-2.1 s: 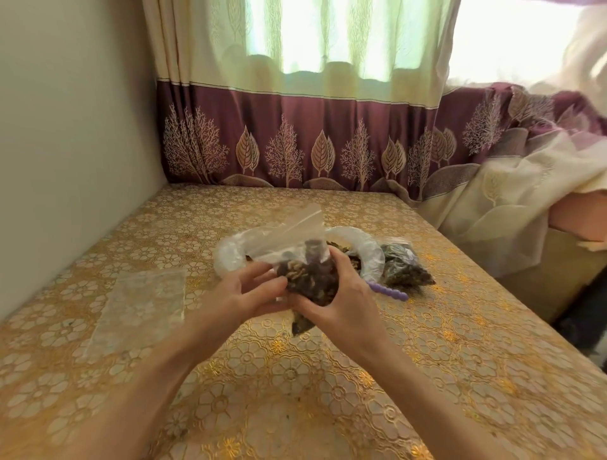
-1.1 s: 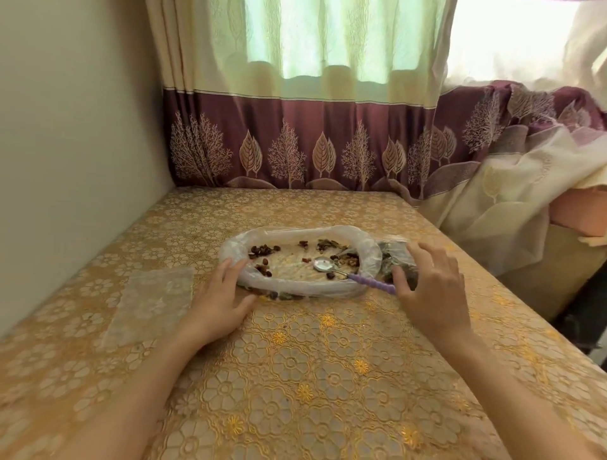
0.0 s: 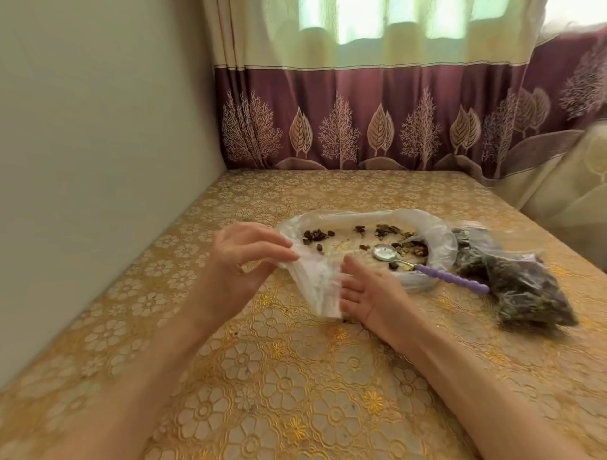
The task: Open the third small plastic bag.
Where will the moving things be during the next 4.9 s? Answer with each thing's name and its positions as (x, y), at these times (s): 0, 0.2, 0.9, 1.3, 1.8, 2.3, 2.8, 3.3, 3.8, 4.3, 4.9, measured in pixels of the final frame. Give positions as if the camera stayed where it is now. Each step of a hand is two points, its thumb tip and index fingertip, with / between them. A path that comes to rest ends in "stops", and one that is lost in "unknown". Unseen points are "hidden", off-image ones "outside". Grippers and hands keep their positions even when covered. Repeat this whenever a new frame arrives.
small clear zip bag: (308, 276) (309, 273) (293, 310) (294, 327) (296, 323) (297, 323) (302, 294) (310, 274) (303, 276) (302, 273) (305, 298)
left hand: (295, 263)/(301, 248) (291, 273)/(300, 264) (318, 279)/(306, 294) (315, 280)/(306, 301) (313, 283)/(311, 295) (312, 287)/(306, 309) (312, 278)/(303, 299) (282, 249)/(257, 230) (273, 265)/(277, 267) (262, 251)/(270, 277) (338, 339)/(322, 247)
right hand: (342, 257)/(322, 272) (334, 277)/(322, 281) (301, 296)/(319, 313) (289, 315)/(316, 320) (312, 289)/(312, 313) (304, 298)/(303, 311) (331, 276)/(334, 294) (356, 262)/(351, 263) (339, 274)/(341, 272) (335, 282)/(334, 247) (315, 302)/(315, 271)

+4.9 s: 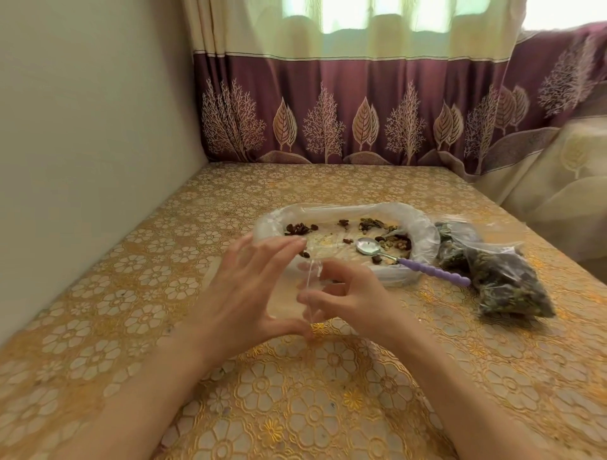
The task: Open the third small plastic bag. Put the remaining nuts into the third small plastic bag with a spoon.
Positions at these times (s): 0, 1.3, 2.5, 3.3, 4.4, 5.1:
small clear zip bag: (283, 292) (270, 283) (273, 284) (272, 282) (244, 273) (247, 242)
purple-handled spoon: (411, 264) (411, 266) (421, 245) (419, 244) (345, 215) (362, 231)
left hand: (318, 335)/(302, 239) (301, 294)/(277, 246) (302, 296)/(287, 248) (302, 295)/(284, 246) (267, 252)/(263, 234) (261, 210)/(268, 206)
right hand: (295, 296)/(294, 265) (427, 273)/(432, 266) (437, 246)/(433, 239) (432, 249)/(431, 241) (380, 219)/(371, 208) (368, 258)/(361, 251)

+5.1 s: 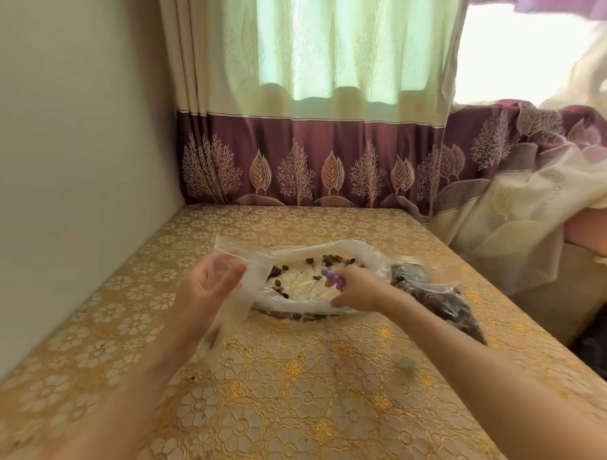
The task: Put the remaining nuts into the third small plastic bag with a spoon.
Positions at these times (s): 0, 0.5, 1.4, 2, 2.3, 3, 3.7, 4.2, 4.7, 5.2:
small clear zip bag: (230, 296) (220, 299) (219, 303) (231, 309) (230, 307) (230, 309) (221, 308) stops
purple-handled spoon: (329, 276) (291, 297) (371, 267) (380, 272) (369, 289) (353, 291) (300, 219) (264, 208) (329, 266) (329, 291)
large rolled-down plastic bag: (316, 279) (310, 288) (314, 304) stops
left hand: (245, 271)/(248, 261) (230, 271)/(239, 267) (221, 275)/(231, 265) (238, 278)/(246, 278) (234, 280)/(238, 278) (235, 281)/(240, 272) (240, 279)/(230, 255) (232, 276)/(225, 257) (223, 271)/(216, 253) (225, 271)/(217, 253)
right hand: (335, 300)/(329, 293) (298, 313)/(310, 324) (375, 234)/(373, 260) (378, 240)/(380, 259) (363, 262)/(372, 286) (355, 266)/(362, 287) (312, 185)/(314, 211) (264, 166)/(273, 201) (345, 229)/(337, 260) (342, 254)/(329, 287)

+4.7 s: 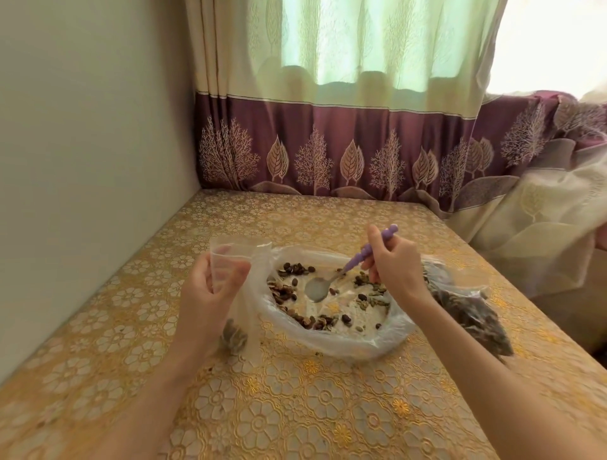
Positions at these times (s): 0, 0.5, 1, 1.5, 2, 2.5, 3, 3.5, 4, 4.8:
purple-handled spoon: (352, 264) (350, 289) (323, 290) (321, 287) (320, 285) (341, 226) (297, 224) (343, 263) (316, 280) (341, 242)
right hand: (371, 226)/(360, 258) (365, 251)/(351, 285) (346, 263)/(328, 290) (348, 267)/(333, 286) (344, 272)/(328, 288) (376, 205)/(352, 228) (323, 193)/(309, 219) (359, 233)/(346, 261) (334, 257)/(318, 281) (370, 222)/(355, 242)

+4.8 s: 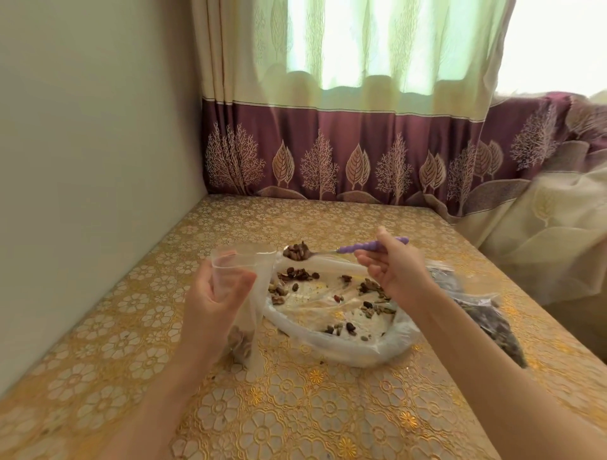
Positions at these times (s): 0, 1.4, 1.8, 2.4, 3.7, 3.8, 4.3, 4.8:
purple-handled spoon: (346, 248) (336, 279) (308, 289) (322, 289) (336, 240) (347, 256) (339, 265) (328, 274)
left hand: (255, 279)/(241, 250) (246, 274)/(233, 247) (243, 272)/(231, 245) (242, 272)/(230, 247) (245, 276)/(228, 245) stops
right hand: (376, 228)/(360, 248) (351, 248)/(339, 279) (329, 267)/(306, 292) (350, 283)/(337, 289) (366, 220)/(348, 241) (370, 236)/(353, 254) (359, 248)/(339, 268) (355, 262)/(341, 272)

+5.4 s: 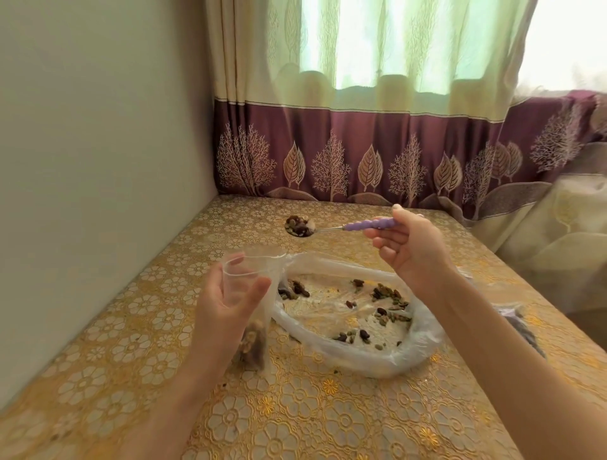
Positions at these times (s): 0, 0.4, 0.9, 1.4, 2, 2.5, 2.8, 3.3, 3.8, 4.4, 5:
purple-handled spoon: (352, 226) (308, 234) (349, 247) (343, 276) (327, 284) (353, 251) (331, 228) (314, 236) (403, 286) (414, 292) (407, 292)
right hand: (390, 207)/(373, 225) (337, 209)/(324, 229) (383, 223)/(364, 246) (364, 256)/(342, 279) (350, 280)/(336, 286) (384, 241)/(371, 251) (369, 205)/(353, 232) (346, 213)/(327, 230) (429, 259)/(409, 285) (436, 266)/(414, 292) (427, 288)/(412, 294)

